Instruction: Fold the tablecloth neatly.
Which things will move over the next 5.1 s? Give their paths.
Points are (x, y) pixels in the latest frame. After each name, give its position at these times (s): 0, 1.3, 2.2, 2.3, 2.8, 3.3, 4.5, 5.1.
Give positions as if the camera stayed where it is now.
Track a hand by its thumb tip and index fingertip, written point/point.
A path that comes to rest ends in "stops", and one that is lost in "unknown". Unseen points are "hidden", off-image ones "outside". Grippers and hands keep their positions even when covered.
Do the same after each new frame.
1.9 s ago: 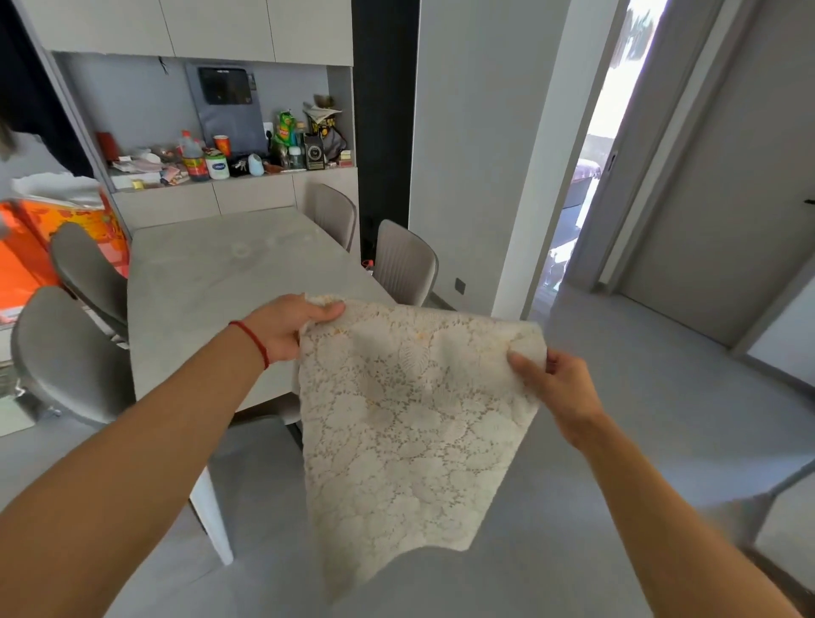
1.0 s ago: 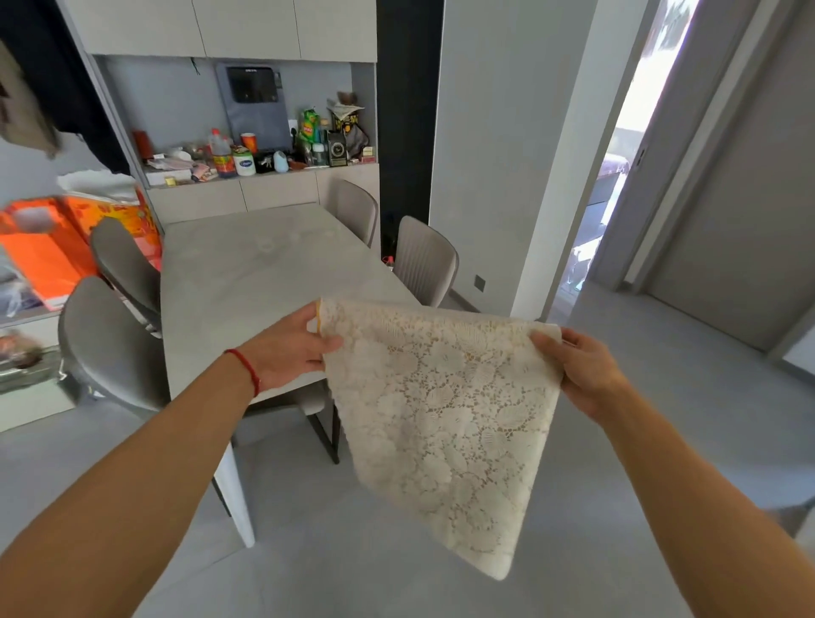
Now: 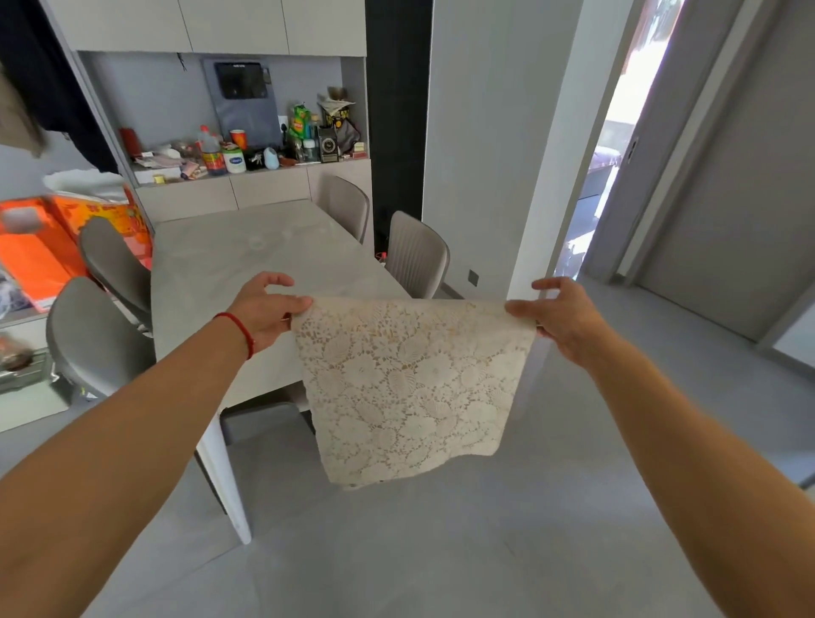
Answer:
cream lace tablecloth: (410, 382) (420, 349) (433, 357) (450, 350) (459, 329) (435, 390) (445, 347) (459, 329)
left hand: (309, 305)/(298, 285) (328, 276)/(332, 261) (356, 238)/(364, 225) (356, 230)/(364, 219) (373, 304)/(378, 305) (352, 288)/(366, 296) (349, 310)/(357, 278) (344, 288)/(341, 293)
right hand: (506, 308)/(526, 291) (542, 290)/(543, 282) (559, 308)/(552, 307) (578, 296)/(563, 291) (540, 324)/(536, 319) (544, 336)/(529, 344) (551, 312)/(547, 303) (575, 260)/(570, 258)

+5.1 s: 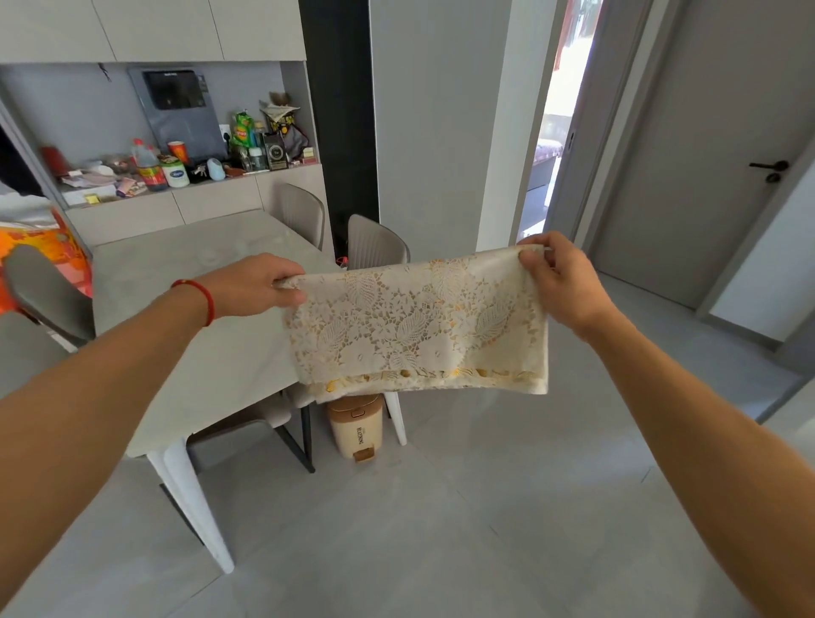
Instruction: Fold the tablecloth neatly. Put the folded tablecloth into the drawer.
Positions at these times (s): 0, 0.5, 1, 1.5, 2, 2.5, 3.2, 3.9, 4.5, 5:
cream lace tablecloth: (423, 325) (442, 409) (406, 452) (419, 439) (432, 387) (426, 416) (410, 437) (169, 490) outside hidden
left hand: (304, 296)/(301, 302) (407, 400)/(419, 384) (394, 413)/(399, 408) (403, 409)/(404, 393) (389, 382)/(399, 352) (371, 370)/(372, 379) (368, 444)/(373, 423) (49, 511)/(112, 510) outside unknown
right hand: (524, 248)/(519, 247) (472, 266)/(467, 272) (488, 375)/(449, 384) (449, 417)/(445, 406) (474, 384)/(471, 355) (520, 361)/(463, 392) (481, 383)/(439, 401) (224, 447)/(209, 459) outside unknown

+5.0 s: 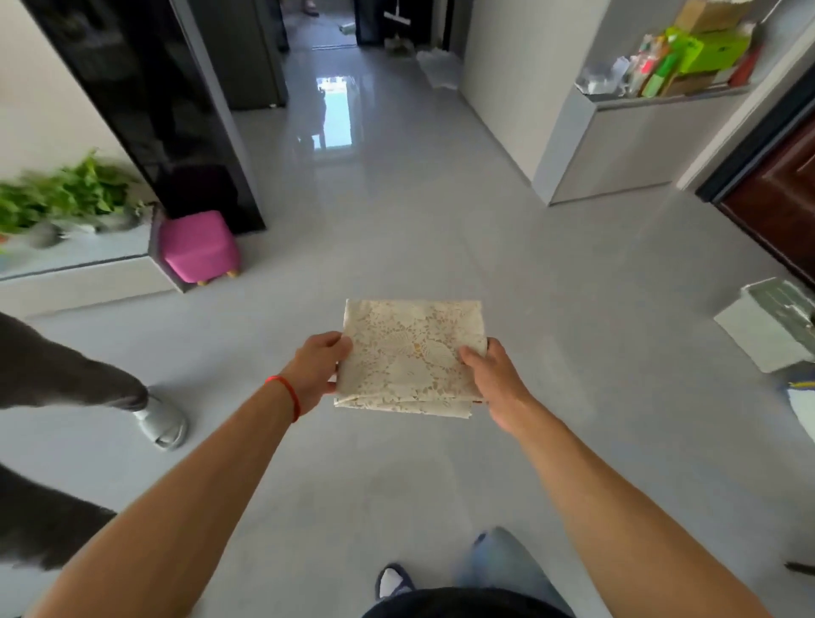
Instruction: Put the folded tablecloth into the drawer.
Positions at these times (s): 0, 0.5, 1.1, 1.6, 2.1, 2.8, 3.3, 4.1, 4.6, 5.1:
cream lace tablecloth: (411, 356) (255, 243) (81, 203) (5, 199) (37, 239) (94, 253) stops
light grey cabinet drawer: (87, 288) (87, 288) (87, 288) (87, 288) (87, 288) (87, 288) (87, 288) (119, 283) (104, 290) (86, 301)
left hand: (349, 342)/(362, 347) (195, 242)/(206, 244) (20, 213)/(25, 201) outside outside (52, 290)/(52, 286) (82, 311)/(78, 310) (58, 300)/(50, 294) (52, 293)/(49, 281) (65, 299)/(66, 305)
right hand: (461, 346)/(459, 342) (290, 213)/(284, 221) (121, 180)/(110, 181) (44, 186)/(29, 183) (62, 230)/(60, 232) (123, 275)/(126, 265) (154, 300)/(159, 297) (159, 285)/(165, 283) (145, 311)/(145, 314) (87, 298)/(92, 302)

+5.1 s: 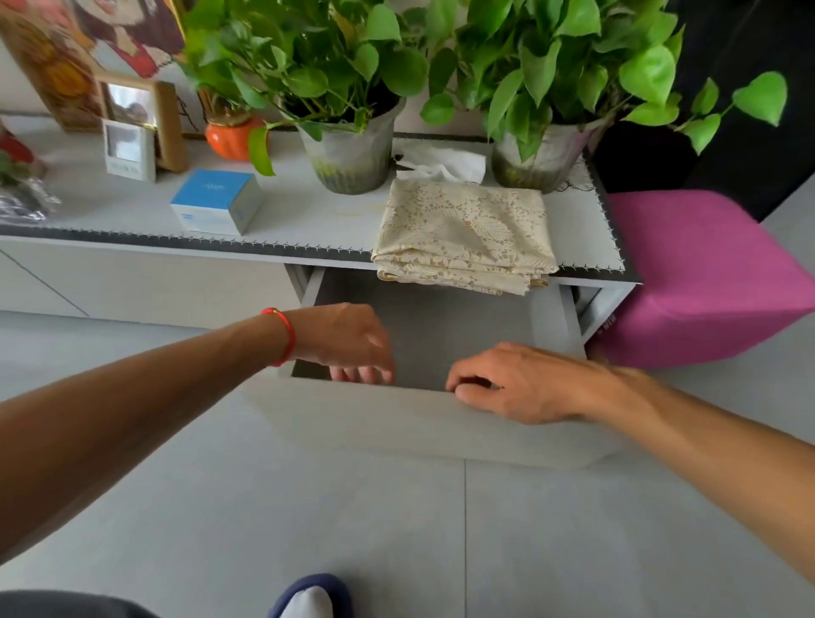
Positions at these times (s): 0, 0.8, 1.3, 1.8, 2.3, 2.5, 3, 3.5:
cream lace tablecloth: (465, 234) (463, 249) (434, 385) (438, 387) (449, 376) (449, 376) (449, 376) hidden
light grey cabinet drawer: (439, 389) (439, 418) (439, 418) (439, 418) (439, 418) (447, 394) (456, 336) (453, 311)
left hand: (390, 367)/(388, 388) (401, 236)/(389, 227) (382, 366)/(378, 371) (395, 362)/(394, 352) (432, 456)/(430, 391) (437, 389)/(435, 318) (425, 315)/(422, 254) (426, 280)/(425, 244)
right hand: (457, 385)/(455, 397) (518, 227)/(536, 224) (490, 370)/(488, 361) (483, 373)/(488, 341) (470, 346)/(463, 341) (463, 351)/(466, 288) (481, 323)/(496, 258) (495, 295)/(497, 251)

